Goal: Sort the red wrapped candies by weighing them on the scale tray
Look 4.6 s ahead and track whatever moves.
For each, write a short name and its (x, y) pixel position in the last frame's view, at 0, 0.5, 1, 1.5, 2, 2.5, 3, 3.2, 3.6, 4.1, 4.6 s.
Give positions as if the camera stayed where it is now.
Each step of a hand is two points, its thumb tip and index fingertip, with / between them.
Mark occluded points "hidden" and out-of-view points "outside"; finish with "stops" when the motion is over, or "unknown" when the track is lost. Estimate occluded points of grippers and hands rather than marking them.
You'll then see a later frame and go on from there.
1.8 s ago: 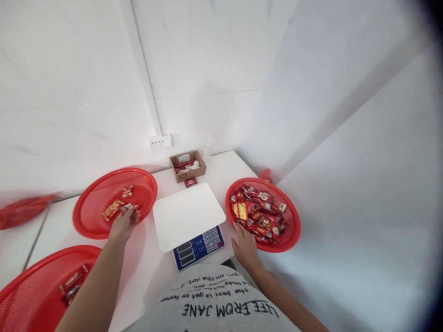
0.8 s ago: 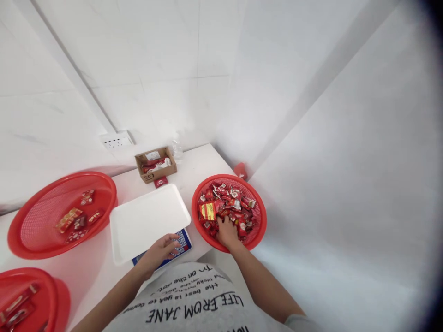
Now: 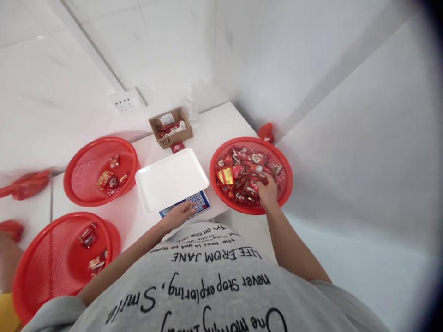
flat red candy with round logo: hidden hidden (175, 180) (156, 181) stops
small red and white candy: hidden hidden (183, 200) (186, 194) (185, 193) (169, 188) stops
red candy with white print: hidden hidden (183, 188) (186, 179) (181, 180) stops
red KitKat candy: hidden hidden (171, 193) (163, 190) (153, 200) (153, 201) (153, 201) (155, 203) (164, 204) (178, 193) (177, 191)
maroon candy with white label: hidden hidden hidden (154, 207) (146, 214) (145, 215) (144, 217) (147, 218) (155, 217) (155, 209) (151, 199)
left hand: (197, 211)/(197, 206) (178, 205)/(181, 202) (174, 191)/(180, 194) (162, 192)/(165, 196) (152, 201)/(155, 206) (152, 202)/(156, 207) (152, 203)/(157, 207) (154, 204)/(162, 206) (161, 211)/(168, 209) (161, 213)/(162, 201) (155, 203)/(158, 193)
right hand: (256, 181)/(257, 172) (238, 174)/(244, 168) (175, 188)/(179, 183) (179, 184)/(182, 183) (181, 184)/(187, 178) (178, 184)/(183, 176) (178, 184)/(185, 172) (175, 191)/(178, 183) (166, 207)/(169, 204) (178, 199)/(189, 189) (178, 201)/(193, 190)

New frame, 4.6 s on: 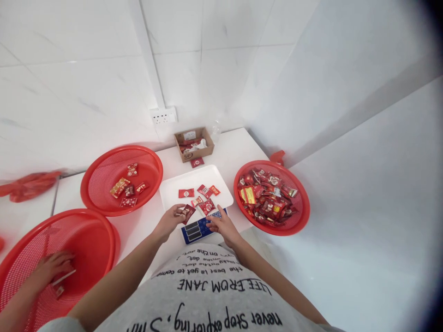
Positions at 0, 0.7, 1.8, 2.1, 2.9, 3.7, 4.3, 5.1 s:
maroon candy with white label: (185, 212) (198, 182) stops
left hand: (188, 217)/(187, 206) (199, 190)/(197, 180) (209, 205)/(210, 190) (214, 205)/(214, 189) (213, 203)/(211, 189) (205, 205)/(198, 185) (199, 202)/(198, 189) (194, 204)/(195, 196)
right hand: (210, 216)/(218, 206) (219, 223)/(225, 214) (216, 233)/(218, 225) (218, 233)/(217, 227) (229, 232)/(225, 226) (230, 228)/(226, 222) (205, 217)/(200, 204) (206, 204)/(205, 192)

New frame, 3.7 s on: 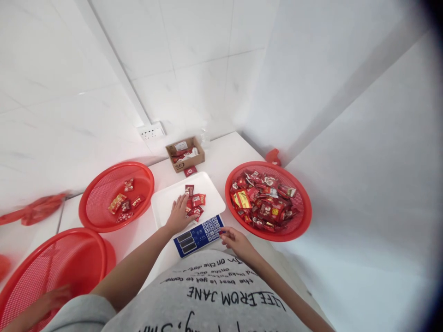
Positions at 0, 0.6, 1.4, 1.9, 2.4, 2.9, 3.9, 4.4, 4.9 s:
left hand: (197, 214)/(189, 194) (190, 211)/(189, 198) (185, 214)/(186, 206) (186, 218)/(187, 210) (190, 217)/(191, 206) (191, 214)/(191, 202) (191, 213)/(190, 199) (192, 215)/(192, 201) (189, 223)/(188, 206)
right hand: (221, 237)/(219, 231) (194, 227)/(190, 213) (197, 213)/(196, 201) (199, 220)/(197, 207) (205, 219)/(198, 209) (202, 213)/(201, 204) (199, 211)/(198, 203) (200, 213)/(199, 202) (204, 216)/(201, 205)

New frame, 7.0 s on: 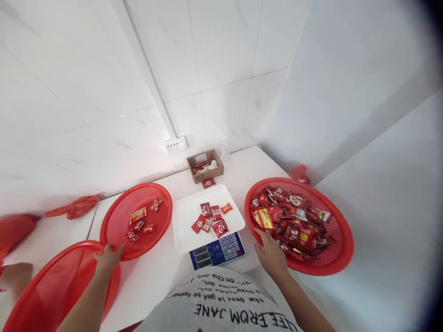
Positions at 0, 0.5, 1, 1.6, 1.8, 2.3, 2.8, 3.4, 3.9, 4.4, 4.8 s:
small red plastic basket: (136, 221) (132, 220) (134, 212) (138, 199) (143, 198) stops
flat red candy with round logo: (199, 224) (199, 224) (199, 224) (199, 224) (199, 224) (199, 224) (199, 224) (166, 204) (164, 201) stops
small red and white candy: (207, 225) (207, 225) (207, 225) (207, 225) (207, 225) (207, 225) (207, 225) (207, 225) (209, 223) (174, 205) (148, 191)
left hand: (124, 241)/(114, 245) (102, 233)/(78, 225) unknown

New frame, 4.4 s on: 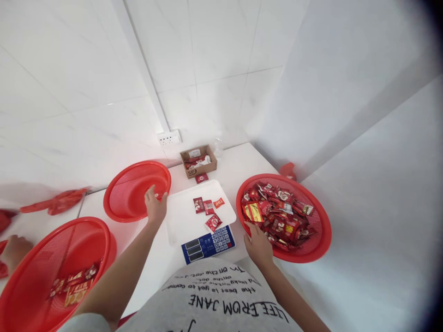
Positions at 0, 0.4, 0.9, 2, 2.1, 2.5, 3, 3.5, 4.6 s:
small red and white candy: (163, 198) (139, 186) stops
orange-red candy: (219, 203) (219, 203) (219, 203) (219, 203) (219, 203) (221, 209) (219, 230) (218, 237) (208, 247)
red KitKat candy: (213, 222) (216, 221) (161, 196) (140, 192) stops
maroon candy with white label: (199, 205) (199, 205) (199, 205) hidden hidden hidden hidden (206, 233) (209, 229)
left hand: (168, 195)/(161, 187) (219, 237)/(223, 223) (162, 201)/(163, 193) (213, 210)/(213, 210) (213, 209)/(212, 209) (219, 211)/(219, 209) (215, 232)/(218, 232) (212, 231)/(211, 232) (213, 228)/(213, 226)
right hand: (247, 233)/(245, 222) (247, 233)/(245, 222) (247, 233)/(245, 222) (247, 233)/(245, 222) (247, 233)/(245, 222) (248, 233)/(245, 223) (236, 233)/(235, 224) (218, 238)/(219, 243) (212, 244)/(212, 252)

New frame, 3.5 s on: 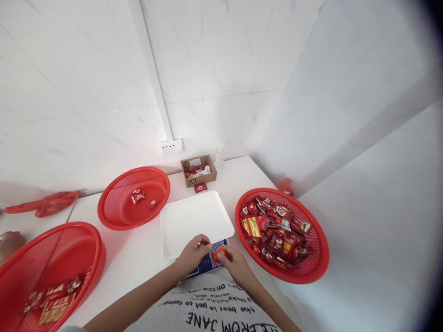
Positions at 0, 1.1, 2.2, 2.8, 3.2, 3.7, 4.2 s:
orange-red candy: (219, 253) (210, 264) (222, 251) (225, 262) (223, 253) (214, 255) (219, 253)
maroon candy with white label: (204, 246) (209, 243) (210, 251) (216, 254) (214, 251) (204, 243) (207, 247)
left hand: (211, 244)/(210, 246) (213, 242)/(213, 240) (216, 251)/(216, 246) (216, 256)/(210, 261) (217, 254)/(213, 256) (210, 242)/(210, 245) (215, 254)/(215, 249)
right hand: (217, 253)/(218, 258) (211, 259)/(210, 267) (215, 251)/(216, 248) (218, 248)/(218, 253) (215, 247)/(215, 252) (214, 250)/(213, 242) (214, 255)/(216, 241)

